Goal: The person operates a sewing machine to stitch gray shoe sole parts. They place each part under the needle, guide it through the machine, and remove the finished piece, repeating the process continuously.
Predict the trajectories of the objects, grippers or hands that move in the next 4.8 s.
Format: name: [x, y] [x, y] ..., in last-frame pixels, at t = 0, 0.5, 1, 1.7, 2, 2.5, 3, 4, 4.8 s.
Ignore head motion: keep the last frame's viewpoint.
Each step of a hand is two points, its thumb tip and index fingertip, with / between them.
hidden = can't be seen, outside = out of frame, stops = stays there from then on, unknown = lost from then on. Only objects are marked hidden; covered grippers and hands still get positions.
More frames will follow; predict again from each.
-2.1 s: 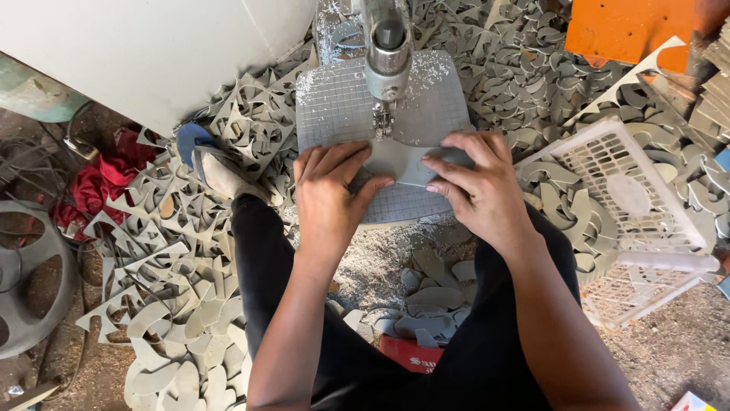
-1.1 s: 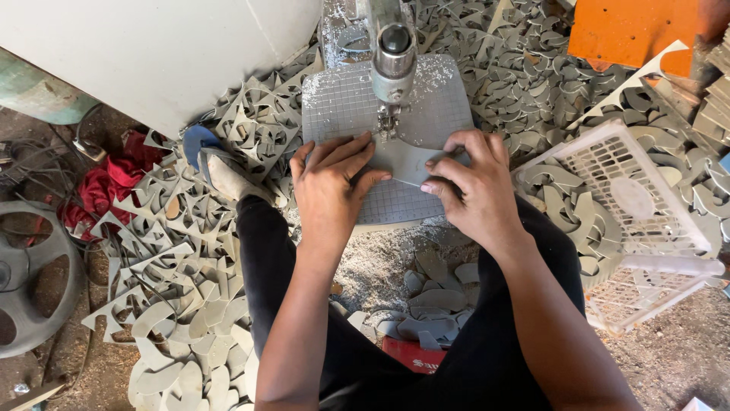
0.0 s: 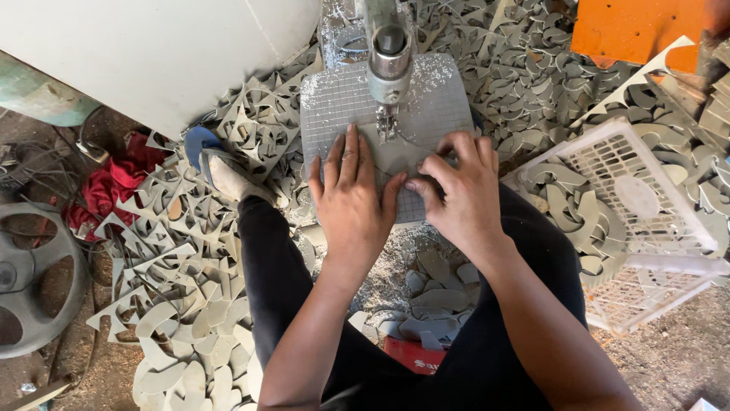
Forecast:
left hand: [401, 176]/[358, 135] [399, 173]/[358, 130] [393, 165]/[359, 120] [388, 159]/[364, 110] [388, 157]/[363, 109] [386, 153]/[364, 105] [382, 146]/[352, 101] [386, 169]/[371, 130] [373, 156]/[364, 130]
right hand: [414, 184]/[428, 175] [404, 183]/[421, 174] [394, 180]/[415, 174] [383, 175]/[409, 171] [386, 178]/[411, 166] [410, 192]/[437, 183] [399, 190]/[425, 183] [394, 207]/[420, 129] [371, 199]/[413, 118]

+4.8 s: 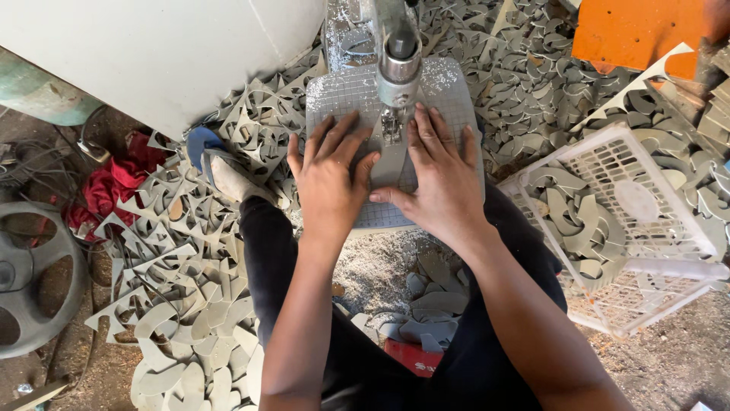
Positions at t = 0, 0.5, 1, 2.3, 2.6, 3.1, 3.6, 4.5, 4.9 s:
curved gray shoe sole part: [390, 154] [393, 150] [390, 142] [386, 125] [387, 112] [332, 85] [418, 199] hidden hidden
left hand: [377, 158]/[368, 133] [399, 187]/[375, 152] [389, 175]/[372, 141] [371, 146]/[355, 123] [369, 130]/[353, 109] [331, 132]/[313, 128] [388, 241]/[378, 235] [354, 148]/[350, 153] [358, 151]/[354, 156]
right hand: [374, 201]/[417, 121] [409, 192]/[416, 133] [424, 165]/[416, 134] [415, 178]/[416, 143] [409, 174]/[417, 129] [529, 109]/[568, 74] [437, 246]/[437, 208] [419, 252]/[429, 245] [420, 257]/[429, 219]

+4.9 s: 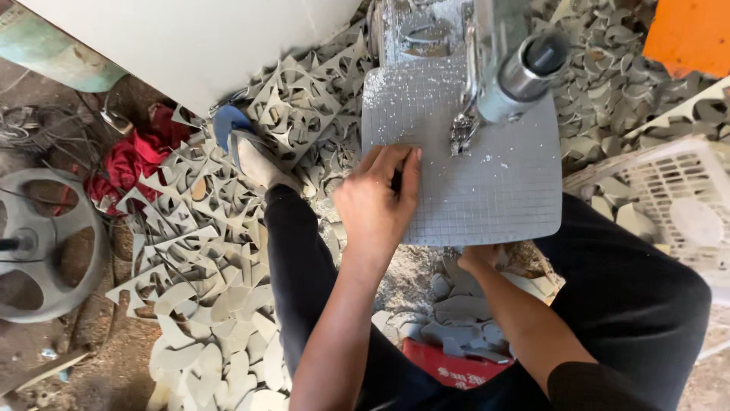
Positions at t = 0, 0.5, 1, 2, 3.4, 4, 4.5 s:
curved gray shoe sole part: hidden [408, 293] [468, 205] [467, 205] [473, 175] stops
left hand: [414, 154]/[408, 158] [420, 154]/[414, 152] [435, 197]/[427, 170] [464, 245]/[459, 185] [462, 199]/[428, 148] [458, 200]/[427, 145] [458, 196]/[427, 138]
right hand: [450, 260]/[463, 221] [408, 322]/[399, 297] [485, 238]/[499, 182] [489, 227]/[500, 165] [488, 209]/[501, 168] [483, 206]/[504, 165] [479, 203]/[501, 163]

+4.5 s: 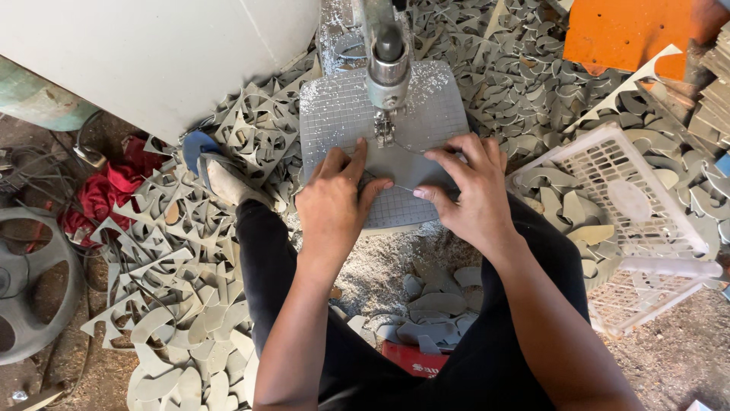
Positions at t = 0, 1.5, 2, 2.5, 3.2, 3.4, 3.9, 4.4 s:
curved gray shoe sole part: [403, 167] [399, 163] [399, 161] [398, 161] [395, 157] [394, 157] stops
left hand: [392, 188]/[360, 140] [400, 176]/[361, 132] [391, 169]/[361, 130] [387, 165]/[359, 124] [371, 161]/[362, 137] [369, 159]/[360, 135] [367, 161]/[362, 130] [360, 168]/[359, 130]
right hand: [416, 194]/[429, 157] [402, 186]/[425, 153] [398, 185]/[421, 155] [390, 181]/[418, 155] [385, 174]/[415, 152] [383, 172]/[414, 152] [379, 169]/[411, 149] [376, 163]/[407, 150]

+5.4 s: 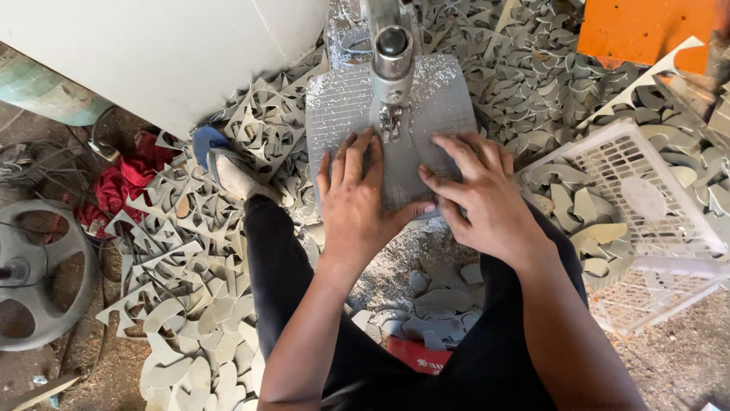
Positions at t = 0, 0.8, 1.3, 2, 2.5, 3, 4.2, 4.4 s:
curved gray shoe sole part: [401, 163] [394, 158] [388, 155] [381, 144] [378, 138] [378, 132] [374, 121] [373, 119]
left hand: [427, 208]/[373, 139] [408, 196]/[369, 131] [388, 193]/[358, 135] [370, 181]/[344, 135] [364, 173]/[343, 138] [358, 164]/[335, 135] [350, 140]/[326, 112] [351, 133]/[329, 106]
right hand: [441, 201]/[423, 181] [436, 156]/[416, 121] [431, 160]/[416, 127] [431, 161]/[416, 129] [431, 160]/[417, 129] [432, 162]/[416, 134] [417, 170]/[414, 139] [411, 177]/[413, 140]

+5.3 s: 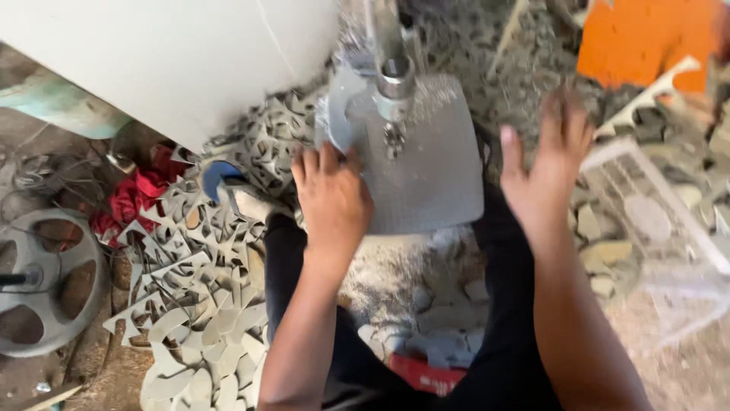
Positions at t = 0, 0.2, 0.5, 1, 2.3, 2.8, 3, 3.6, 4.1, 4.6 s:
curved gray shoe sole part: [341, 114] [358, 154] [390, 226] [632, 210] hidden hidden hidden hidden hidden hidden
curved gray shoe sole part: hidden hidden hidden hidden [404, 286] [416, 202] [422, 189] [442, 192] [410, 189] [409, 182]
left hand: [355, 183]/[350, 145] [366, 219]/[367, 202] [376, 230]/[393, 224] [373, 173]/[382, 157] [380, 177]/[383, 162] [380, 194]/[371, 184] [372, 186]/[368, 178] [430, 234]/[421, 195] [398, 210]/[384, 169] [406, 203]/[383, 161]
right hand: [505, 122]/[538, 92] [411, 240]/[411, 213] [420, 258]/[418, 244] [668, 261]/[666, 253] [415, 294]/[416, 283] [439, 204]/[451, 176] [464, 195]/[469, 168] [431, 219]/[432, 176] [439, 221]/[432, 185] [436, 207]/[428, 176]

